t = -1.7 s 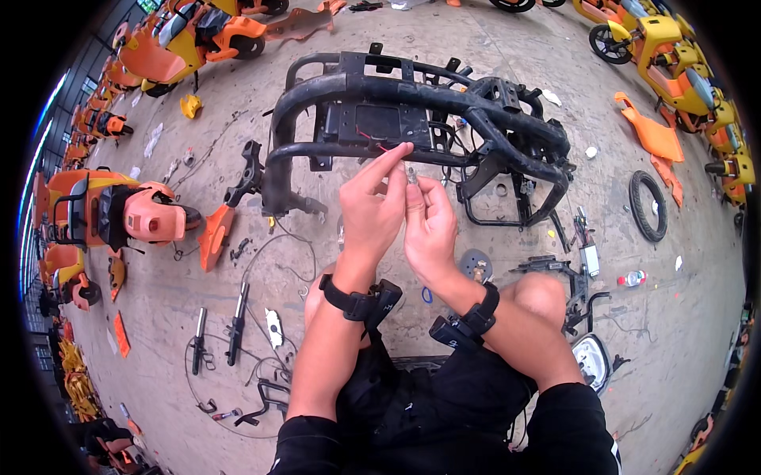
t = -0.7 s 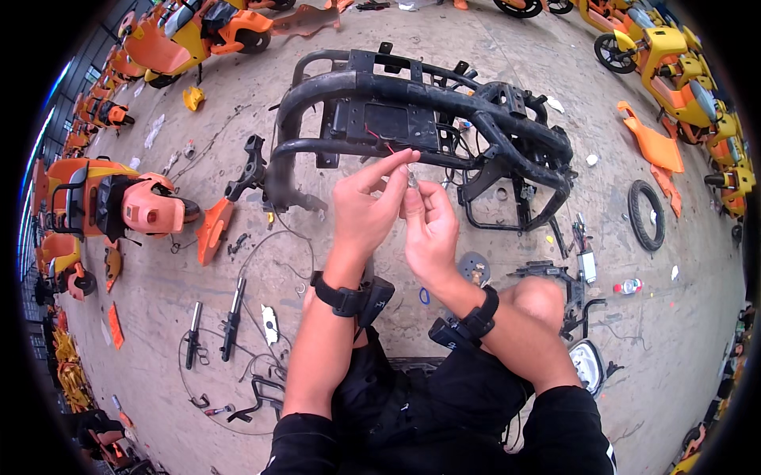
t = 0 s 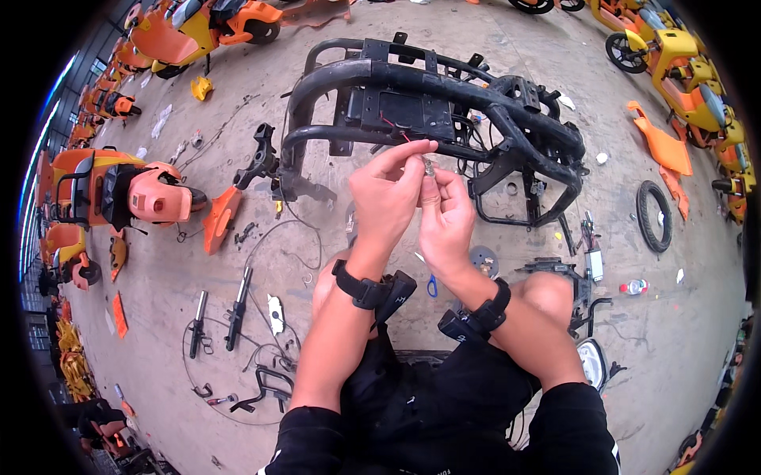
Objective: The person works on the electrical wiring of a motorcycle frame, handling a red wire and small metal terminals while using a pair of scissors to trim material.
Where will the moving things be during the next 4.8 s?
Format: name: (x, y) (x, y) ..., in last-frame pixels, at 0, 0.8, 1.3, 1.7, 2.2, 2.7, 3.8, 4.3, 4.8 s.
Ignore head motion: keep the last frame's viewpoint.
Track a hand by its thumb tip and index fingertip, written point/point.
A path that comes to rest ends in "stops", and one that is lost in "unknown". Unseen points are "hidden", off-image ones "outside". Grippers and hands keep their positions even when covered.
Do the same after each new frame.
left hand: (411, 153)/(421, 141) (413, 153)/(414, 147) (400, 152)/(402, 148) (409, 159)/(409, 136) (408, 155)/(416, 144) (410, 156)/(411, 139) (406, 158)/(405, 151) stops

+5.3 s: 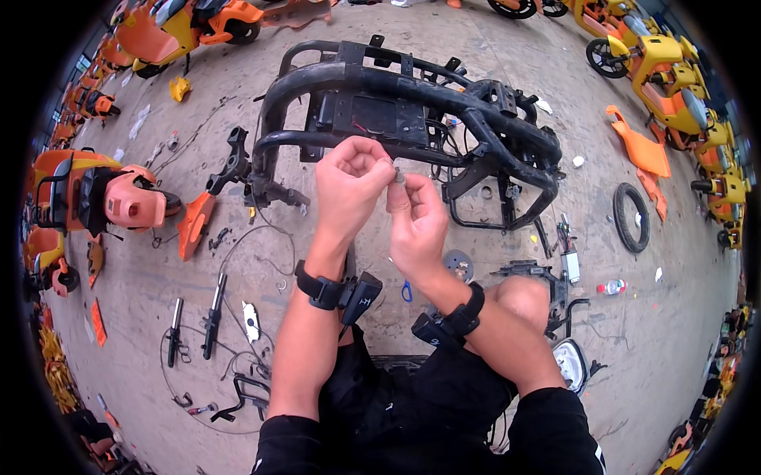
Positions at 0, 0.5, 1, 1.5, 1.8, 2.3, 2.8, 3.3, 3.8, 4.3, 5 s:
left hand: (388, 162)/(384, 156) (379, 161)/(374, 158) (387, 160)/(384, 155) (377, 161)/(375, 154) (376, 157)/(373, 151) (388, 155)/(390, 152) (382, 158)/(382, 153) (368, 150)/(369, 140) (383, 163)/(387, 147) (371, 154)/(377, 144) (380, 155)/(382, 138)

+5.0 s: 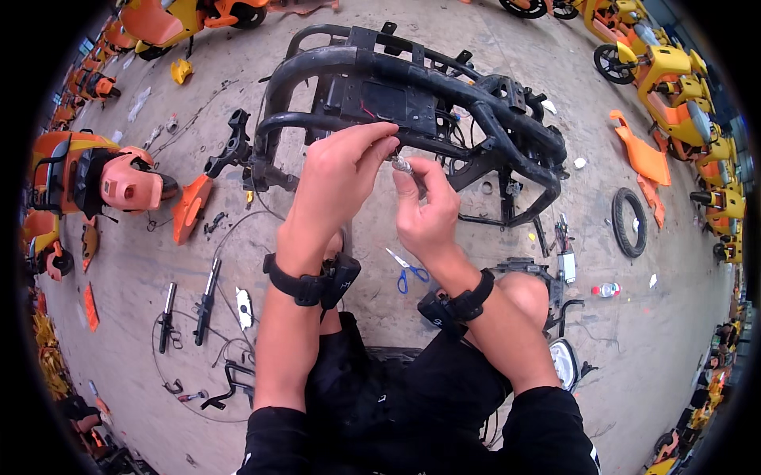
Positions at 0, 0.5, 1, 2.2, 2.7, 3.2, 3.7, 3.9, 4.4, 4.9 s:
left hand: (388, 141)/(392, 124) (383, 143)/(392, 127) (381, 142)/(391, 129) (382, 148)/(385, 136) (369, 138)/(376, 125) (383, 147)/(389, 135) (381, 147)/(389, 133) (383, 149)/(389, 136) (375, 142)/(381, 128) (382, 148)/(386, 138)

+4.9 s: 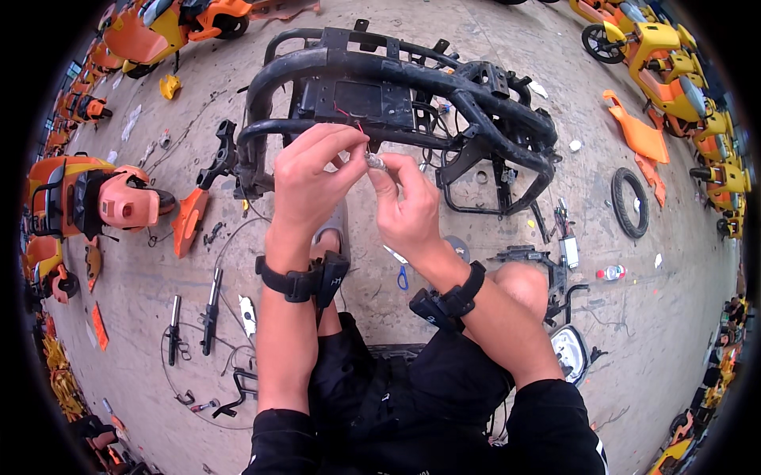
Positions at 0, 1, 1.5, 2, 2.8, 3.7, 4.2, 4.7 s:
small light bulb with metal terminals: (375, 160) (374, 161) (373, 162) (374, 164) (349, 166) (355, 169) (358, 164) (356, 174)
left hand: (359, 147)/(362, 136) (359, 149)/(364, 137) (354, 140)/(358, 130) (380, 181)/(361, 149) (340, 162)/(342, 157) (346, 173)/(348, 163) (350, 187)/(351, 168) (348, 182)/(346, 164)
right hand: (368, 171)/(378, 162) (369, 172)/(378, 162) (367, 173)/(377, 163) (372, 175)/(378, 163) (388, 149)/(397, 122) (369, 156)/(357, 140) (368, 156)/(365, 143) (368, 157)/(364, 143)

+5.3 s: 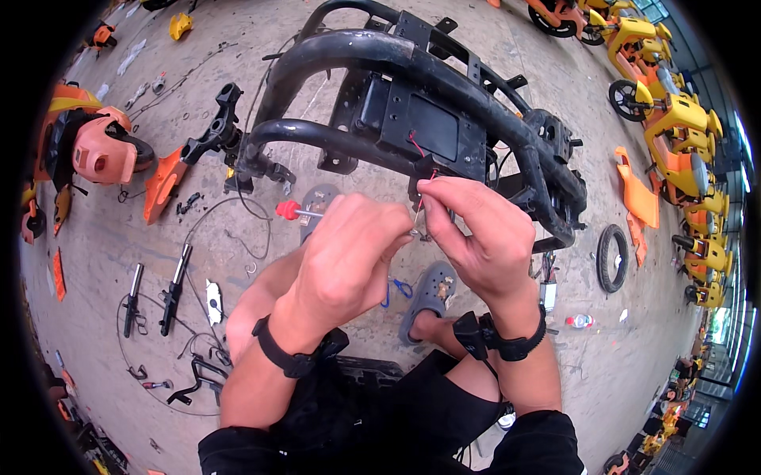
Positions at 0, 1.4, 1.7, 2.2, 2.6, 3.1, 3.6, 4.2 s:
small light bulb with metal terminals: (413, 232) (398, 219) (393, 218) (394, 217) (396, 216) (392, 215) (395, 216) (390, 211)
thin red and black wire lead: (432, 175) (427, 171) (421, 162) (427, 170) (428, 171) (425, 168) (427, 171) (421, 171)
left hand: (396, 231)/(407, 221) (392, 226)/(392, 212) (390, 223)/(391, 212) (391, 226)/(386, 216) (392, 223)/(388, 209) stops
right hand: (430, 199)/(432, 182) (413, 204)/(404, 188) (417, 198)/(413, 171) (415, 203)/(415, 181) (420, 205)/(417, 186) (419, 204)/(418, 175) (419, 201)/(423, 186) (431, 189)/(427, 172)

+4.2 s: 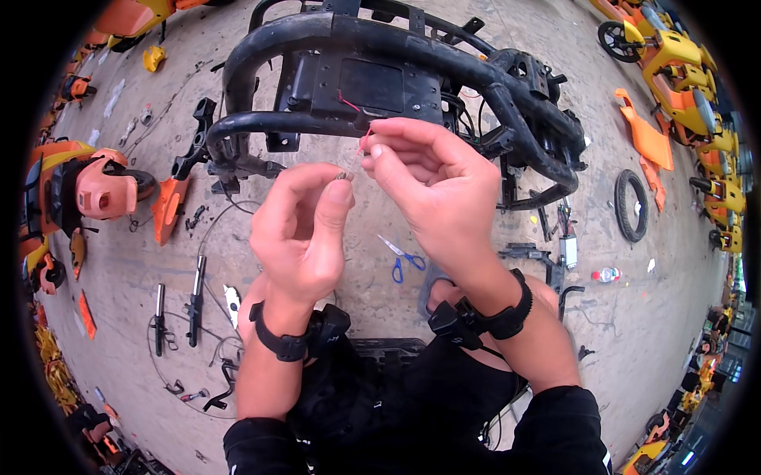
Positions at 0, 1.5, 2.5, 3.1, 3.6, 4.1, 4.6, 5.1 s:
small light bulb with metal terminals: (344, 177) (360, 180) stops
left hand: (345, 187)/(341, 176) (358, 191)/(352, 178) (355, 187)/(349, 174) (359, 189)/(354, 181) (357, 188)/(351, 183) (359, 188)/(354, 181) (362, 188)/(356, 183) (358, 186)/(355, 174)
right hand: (380, 146)/(375, 130) (364, 164)/(359, 155) (367, 161)/(349, 155) (369, 159)/(362, 154) (379, 158)/(382, 141) (371, 169)/(376, 136) (375, 157)/(359, 150) (377, 161)/(347, 160)

